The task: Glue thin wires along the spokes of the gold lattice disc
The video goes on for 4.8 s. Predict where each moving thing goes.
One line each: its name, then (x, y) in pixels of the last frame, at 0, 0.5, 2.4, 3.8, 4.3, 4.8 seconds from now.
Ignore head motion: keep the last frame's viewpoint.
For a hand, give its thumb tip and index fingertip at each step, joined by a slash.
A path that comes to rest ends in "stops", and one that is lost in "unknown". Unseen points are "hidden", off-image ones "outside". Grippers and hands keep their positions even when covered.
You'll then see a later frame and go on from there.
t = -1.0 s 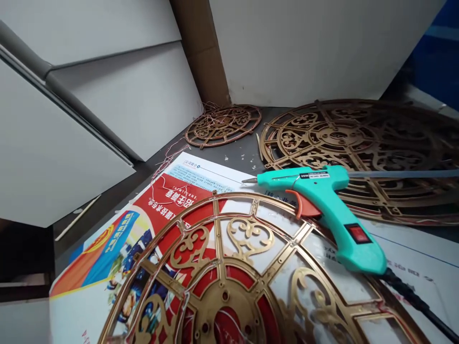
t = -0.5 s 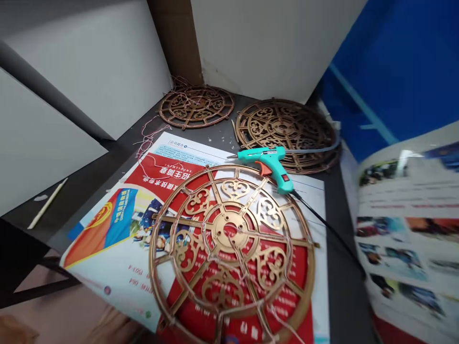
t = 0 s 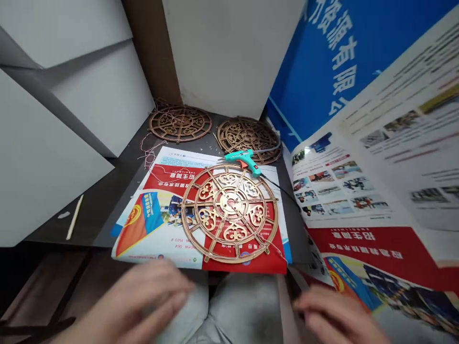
teal hot glue gun: (244, 159) (246, 158) (279, 158) (287, 158) stops
pale wooden stick: (75, 217) (75, 217) (113, 195) hidden (130, 192) (130, 192)
left hand: (181, 286)/(193, 283) (196, 171)/(183, 178) (119, 200)/(100, 218) unknown

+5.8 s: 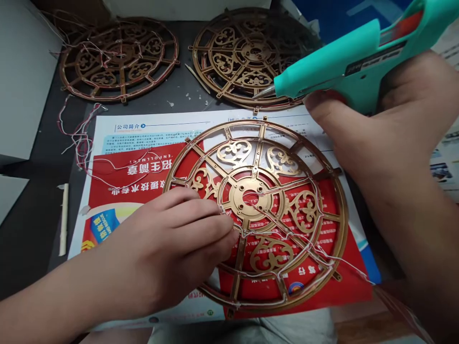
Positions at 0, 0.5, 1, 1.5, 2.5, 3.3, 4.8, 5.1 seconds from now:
teal hot glue gun: (359, 67) (358, 66) (360, 65) (356, 67) (284, 76) (257, 94) (258, 118) (258, 118)
thin pink and white wire: (264, 233) (263, 233) (264, 232) (264, 231) (263, 226) (262, 227) (249, 230) (248, 232)
left hand: (226, 242)/(238, 242) (231, 247)/(239, 247) (213, 239)/(234, 234) (216, 237)/(235, 235) (220, 247)/(237, 238) (222, 249)/(238, 239) (217, 249)/(231, 241) (219, 255)/(231, 247)
right hand: (312, 97)/(327, 92) (314, 98)/(326, 90) (313, 97)/(324, 86) (311, 101)/(328, 84) (284, 114)/(304, 106) (258, 121)/(269, 112) (264, 251)/(254, 248) (261, 250)/(248, 240)

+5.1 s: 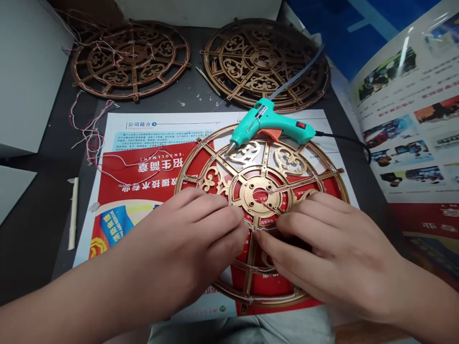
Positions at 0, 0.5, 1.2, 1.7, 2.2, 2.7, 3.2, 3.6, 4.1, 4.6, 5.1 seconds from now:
right hand: (272, 244)/(258, 235) (277, 254)/(257, 239) (272, 242)/(262, 238) (271, 244)/(259, 239) (273, 240)/(260, 237) (280, 241)/(266, 237) (271, 233)/(265, 231) (270, 229)/(261, 230) (270, 230)/(268, 235) (270, 229)/(273, 236) (271, 228)/(274, 236)

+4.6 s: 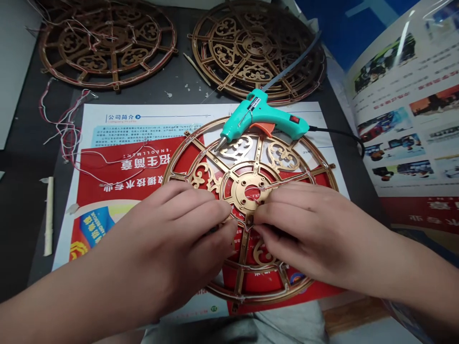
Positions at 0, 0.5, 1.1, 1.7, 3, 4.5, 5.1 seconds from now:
left hand: (226, 244)/(229, 239) (224, 250)/(238, 241) (225, 250)/(239, 240) (227, 250)/(239, 237) (228, 249)/(240, 237) (224, 258)/(239, 239) (225, 255)/(238, 241)
right hand: (261, 228)/(265, 235) (263, 226)/(266, 235) (266, 232)/(251, 234) (263, 234)/(251, 230) (275, 242)/(260, 234) (261, 221)/(272, 227) (264, 219)/(272, 226)

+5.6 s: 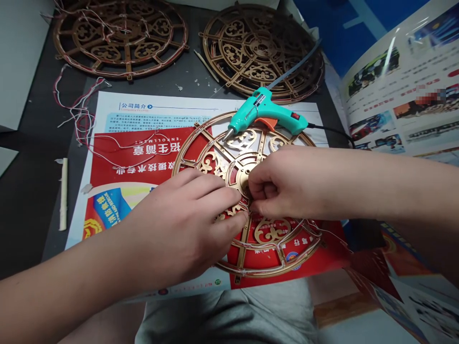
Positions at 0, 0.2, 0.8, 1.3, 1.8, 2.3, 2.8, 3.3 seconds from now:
thin pink and white wire: (247, 208) (247, 208) (247, 209) (246, 207) (246, 207) (247, 206) (257, 210) (258, 210)
right hand: (263, 202)/(270, 207) (263, 201)/(267, 206) (265, 202)/(272, 208) (263, 204)/(270, 206) (262, 201)/(270, 205) (263, 202)/(268, 205) (264, 138)/(276, 103) (253, 134)/(273, 112)

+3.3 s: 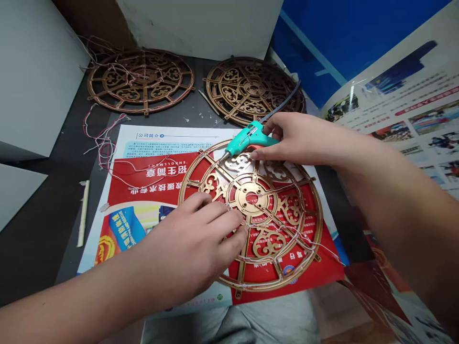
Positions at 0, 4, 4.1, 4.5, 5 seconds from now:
teal hot glue gun: (252, 138) hidden (318, 224) (315, 224) (313, 222)
thin pink and white wire: (256, 225) (246, 229) stops
left hand: (230, 246)/(242, 235) (225, 239)/(229, 244) (224, 240)/(229, 244) (225, 239)/(234, 241) (223, 242)/(234, 242)

